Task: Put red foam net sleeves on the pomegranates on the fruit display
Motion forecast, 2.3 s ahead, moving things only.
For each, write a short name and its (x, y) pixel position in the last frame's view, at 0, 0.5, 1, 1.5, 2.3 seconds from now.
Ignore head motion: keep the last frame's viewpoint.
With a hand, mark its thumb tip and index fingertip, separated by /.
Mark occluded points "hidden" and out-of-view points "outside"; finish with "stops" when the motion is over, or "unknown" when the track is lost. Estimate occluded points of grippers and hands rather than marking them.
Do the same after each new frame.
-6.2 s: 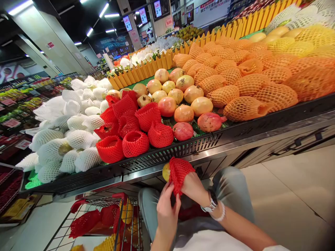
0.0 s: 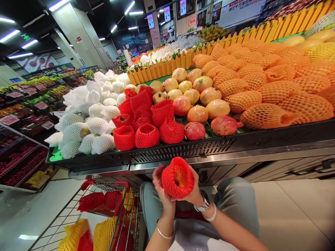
yellowish pomegranate: (178, 179) (175, 177) (179, 172) (181, 172) (193, 169)
red foam net sleeve: (177, 178) (174, 174) (179, 169) (181, 170) (195, 167)
right hand: (171, 201)/(184, 168) (178, 188)/(177, 162) (185, 179)/(187, 156) (198, 178)/(184, 163) (192, 197)/(186, 174)

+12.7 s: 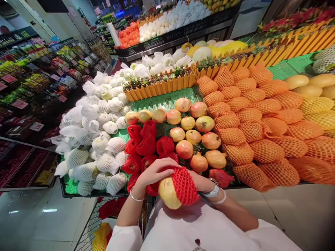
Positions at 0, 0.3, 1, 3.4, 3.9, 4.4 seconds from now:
pale yellow pomegranate: (172, 192) (173, 196) (179, 192) (170, 168) (163, 166) (171, 156)
red foam net sleeve: (185, 186) (184, 188) (188, 183) (171, 167) (164, 165) (172, 155)
left hand: (173, 171)/(182, 167) (175, 183)/(178, 174) (172, 173)/(175, 164) (154, 171)/(155, 160) (148, 168)/(157, 162) (153, 165)/(160, 153)

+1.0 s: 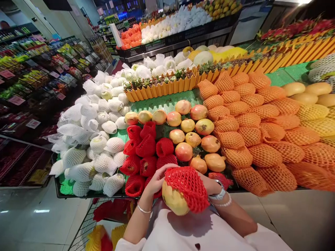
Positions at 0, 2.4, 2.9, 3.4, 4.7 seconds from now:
pale yellow pomegranate: (178, 195) (169, 170) (163, 168) (171, 157) (164, 129)
red foam net sleeve: (187, 186) (171, 169) (164, 167) (172, 157) (164, 128)
left hand: (171, 175)/(174, 166) (154, 173)/(155, 162) (147, 169)/(157, 163) (153, 166)/(160, 154) (153, 129)/(158, 127)
right hand: (182, 195)/(176, 187) (171, 174)/(167, 173) (171, 167)/(163, 163) unknown

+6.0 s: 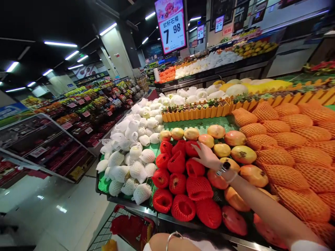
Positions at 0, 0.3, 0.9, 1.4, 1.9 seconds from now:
right hand: (192, 156)/(191, 147) (186, 177)/(183, 163) outside outside outside

